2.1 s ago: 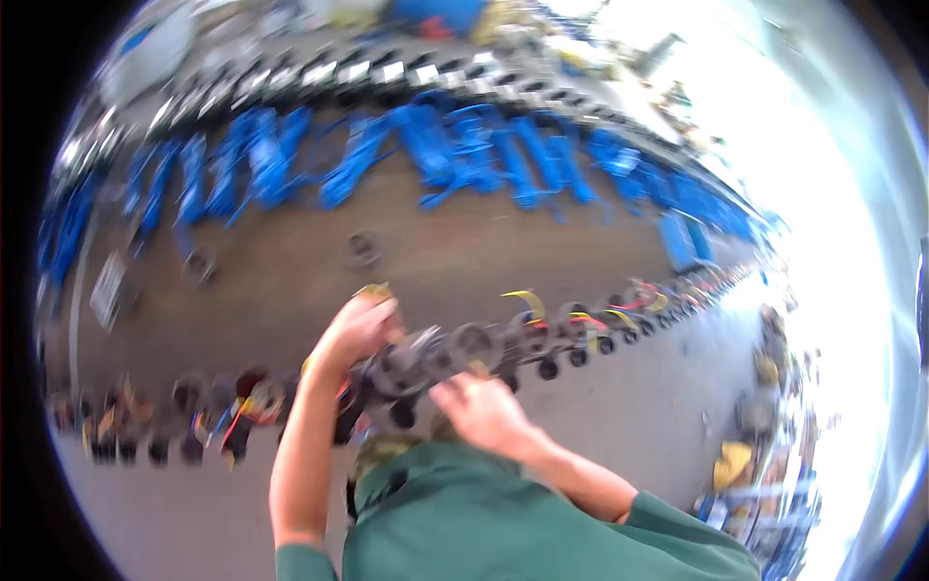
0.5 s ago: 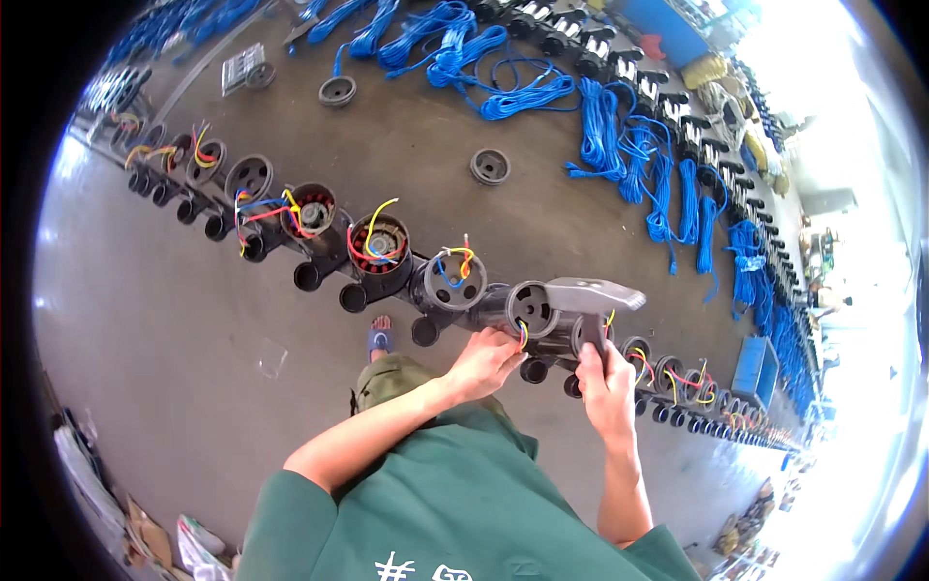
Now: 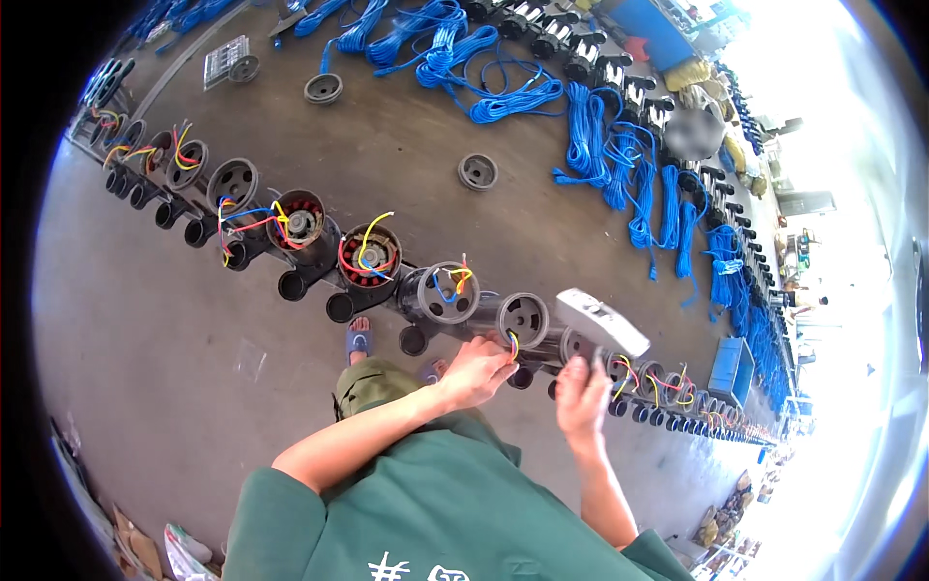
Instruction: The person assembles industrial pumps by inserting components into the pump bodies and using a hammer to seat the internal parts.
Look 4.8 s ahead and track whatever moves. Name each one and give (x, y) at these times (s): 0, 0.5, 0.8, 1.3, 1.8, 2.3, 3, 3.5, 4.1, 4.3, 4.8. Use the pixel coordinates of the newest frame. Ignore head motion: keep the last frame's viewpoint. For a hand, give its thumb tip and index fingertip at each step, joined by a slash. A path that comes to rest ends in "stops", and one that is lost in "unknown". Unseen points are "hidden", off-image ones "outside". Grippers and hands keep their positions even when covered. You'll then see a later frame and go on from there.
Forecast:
steel hammer with dark handle: (599, 334) (544, 339) (576, 330) (521, 332) (651, 367) (587, 348) (642, 390) (640, 397) (618, 301) (576, 252) (545, 266)
gray round pump cap with holes: (579, 347) (579, 347) (579, 347) (579, 347) (579, 347) (579, 347) (561, 347) (557, 220) (515, 177) stops
left hand: (512, 373)/(508, 366) (511, 368)/(505, 363) (508, 367)/(501, 363) (497, 362)/(495, 358) (574, 345)/(567, 320) (596, 293)/(582, 311) (567, 374)/(595, 311) (608, 203)/(606, 220) (361, 117)/(347, 113) (305, 94)/(298, 82) (327, 92)/(330, 92)
right hand: (570, 359)/(565, 368) (533, 363)/(540, 365) (560, 360)/(556, 369) (522, 359)/(528, 366) (634, 395)/(622, 407) (583, 378)/(578, 388) (626, 415)/(614, 428) (626, 418)/(616, 432) (606, 330)/(597, 347) (567, 284)/(558, 307) (534, 295)/(525, 315)

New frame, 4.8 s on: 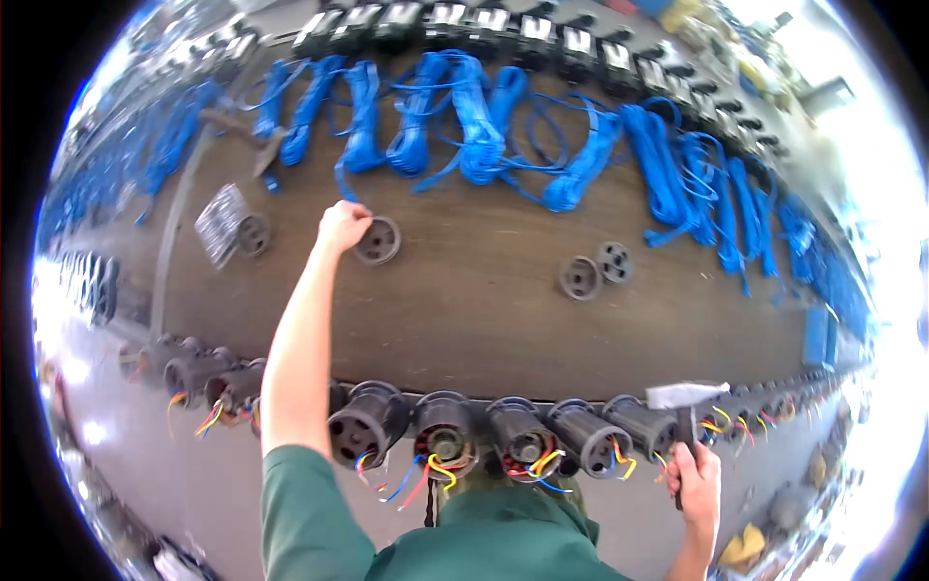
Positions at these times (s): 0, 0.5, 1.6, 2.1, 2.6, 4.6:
steel hammer with dark handle: (685, 410) (678, 418) (657, 408) (638, 395) (674, 367) (595, 265)
gray round pump cap with slots: (376, 240) (493, 255) stops
gray round pump cap with slots: (253, 234) (253, 234) (292, 229) (342, 232) stops
left hand: (368, 220)/(368, 215) (397, 215)/(392, 216) (276, 239)/(279, 247) (451, 305)/(435, 252) (487, 314)/(464, 266) (446, 262)/(441, 239)
right hand: (681, 446)/(674, 460) (670, 456)/(665, 469) (655, 447)/(648, 456) (638, 440)/(635, 450) (640, 396)/(654, 397) (580, 303)/(595, 319)

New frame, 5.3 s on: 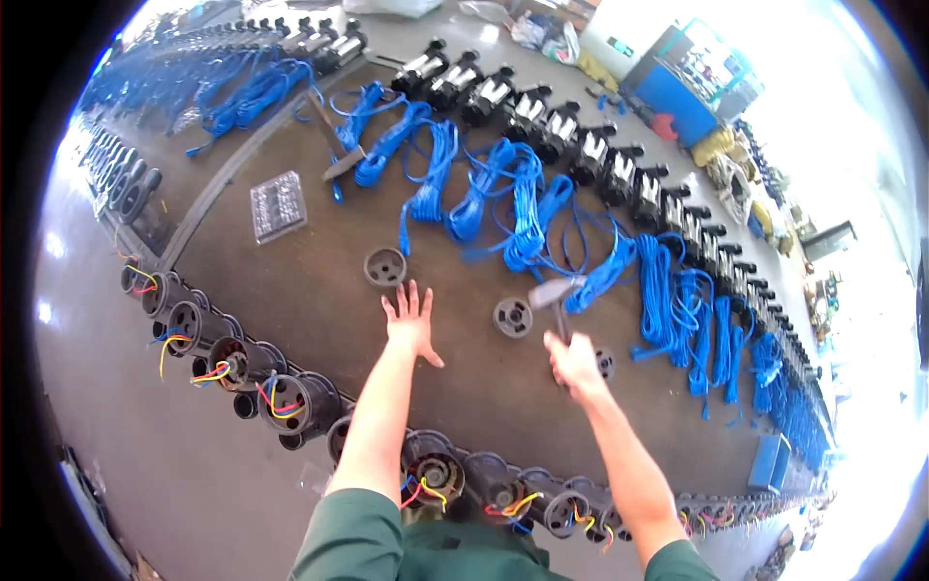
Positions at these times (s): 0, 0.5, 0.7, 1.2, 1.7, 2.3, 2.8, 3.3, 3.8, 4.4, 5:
steel hammer with dark handle: (556, 302) (529, 311) (541, 295) (729, 416) (724, 577) (699, 547) (696, 522) (683, 520) (687, 513) (707, 524) (736, 525)
left hand: (434, 368)/(424, 289) (438, 369)/(427, 289) (434, 369)/(422, 290) (426, 347)/(418, 289) (662, 556)/(658, 551) (661, 526)/(646, 528) (645, 526)/(638, 525) (657, 530)/(651, 530) (654, 530)/(649, 515) (660, 538)/(656, 531) (702, 502)/(695, 499)
right hand: (548, 332)/(554, 350) (526, 349)/(534, 361) (534, 327)/(538, 341) (701, 429)/(690, 455) (711, 571)/outside (684, 563)/(676, 571) (687, 542)/(680, 546) (679, 536)/(671, 542) (687, 531)/(677, 543) (708, 543)/(700, 548) (729, 541)/(718, 549)

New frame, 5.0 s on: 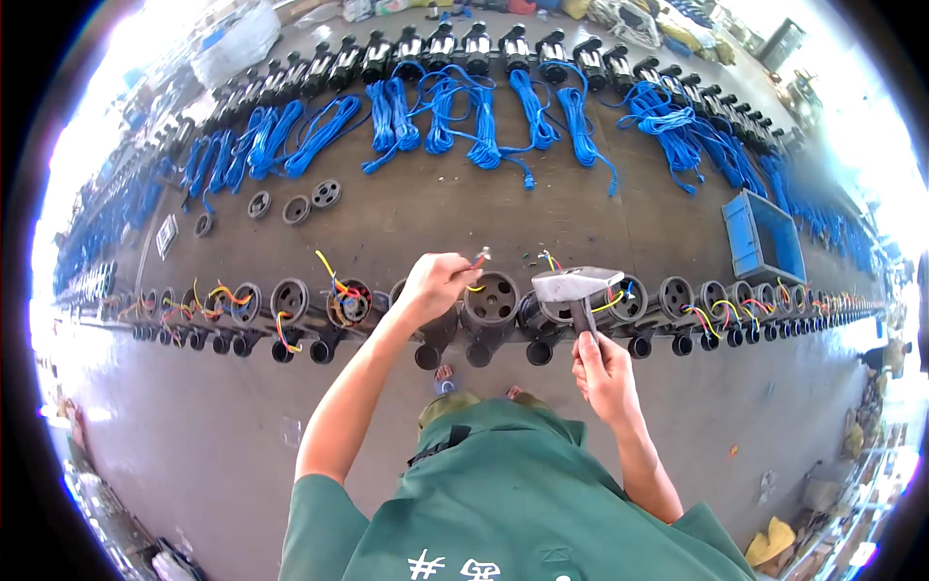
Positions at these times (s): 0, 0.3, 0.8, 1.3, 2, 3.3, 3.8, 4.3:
steel hammer with dark handle: (579, 296) (527, 315) (532, 280) (559, 286) (541, 277) (489, 313) (640, 267) (589, 288)
left hand: (478, 272)/(470, 273) (488, 267)/(482, 269) (489, 244)/(488, 261) (495, 240)/(496, 259) (479, 239)/(478, 259) (453, 251)/(457, 261) (560, 288)/(557, 271) (565, 248)/(551, 264)
right hand: (580, 334)/(573, 358) (535, 344)/(544, 362) (536, 317)/(544, 340) (541, 321)/(546, 348) (535, 312)/(544, 339) (506, 333)/(522, 343) (639, 313)/(638, 333) (595, 325)/(602, 345)

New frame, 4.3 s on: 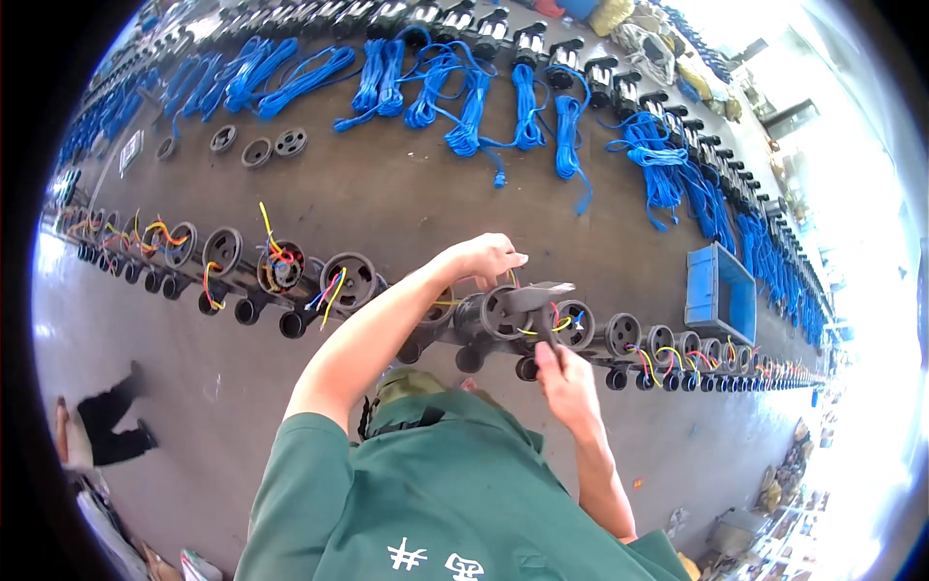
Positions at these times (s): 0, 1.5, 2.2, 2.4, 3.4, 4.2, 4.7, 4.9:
steel hammer with dark handle: (540, 308) (655, 336) (608, 332) (599, 323) (623, 340) (610, 332) (665, 343) (658, 342)
left hand: (524, 259)/(505, 271) (559, 333)/(572, 325) (540, 341)/(542, 321) (533, 339)/(530, 330) (537, 333)/(530, 334) (551, 360)/(522, 330) (595, 375)/(573, 388) (629, 356)/(625, 372)
right hand: (537, 348)/(540, 369) (644, 369)/(624, 391) (601, 363)/(596, 377) (603, 358)/(598, 379) (607, 363)/(596, 386) (625, 368)/(616, 374) (665, 373)/(652, 381) (660, 373)/(650, 381)

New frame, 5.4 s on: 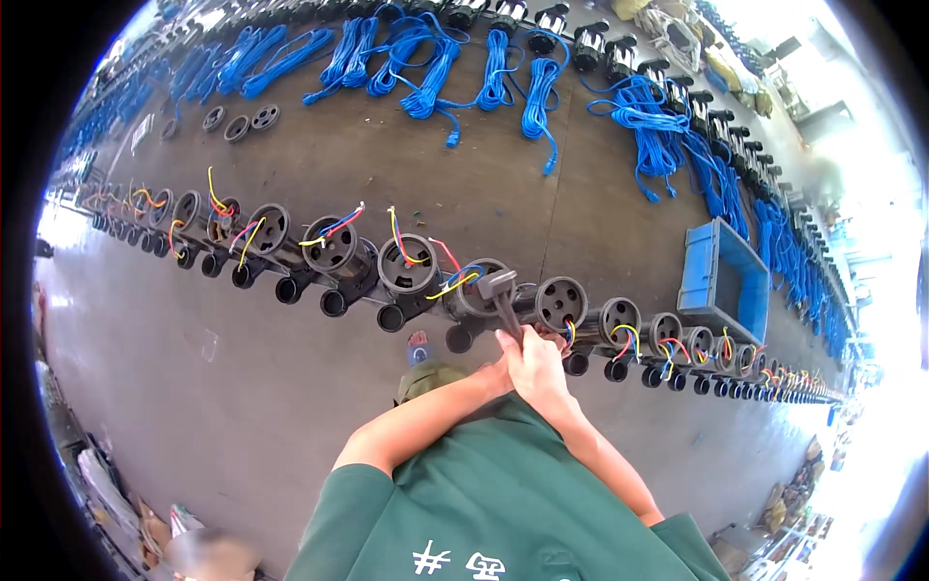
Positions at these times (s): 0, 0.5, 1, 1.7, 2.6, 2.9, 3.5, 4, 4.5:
steel hammer with dark handle: (501, 296) (584, 313) (589, 304) (586, 322) (677, 331) (652, 334) (644, 320) (670, 325) (637, 336)
left hand: (555, 363)/(557, 355) (561, 355)/(553, 350) (564, 356)/(555, 352) (566, 363)/(558, 357) (616, 326)/(634, 347) (608, 373)/(608, 379) (593, 364)/(591, 360) (593, 371)/(595, 362) (595, 371)/(596, 364)
right hand: (505, 334)/(519, 340) (585, 342)/(584, 359) (589, 339)/(588, 362) (580, 346)/(578, 373) (676, 372)/(661, 382) (654, 368)/(646, 388) (650, 356)/(641, 379) (658, 354)/(646, 376) (630, 362)/(623, 382)

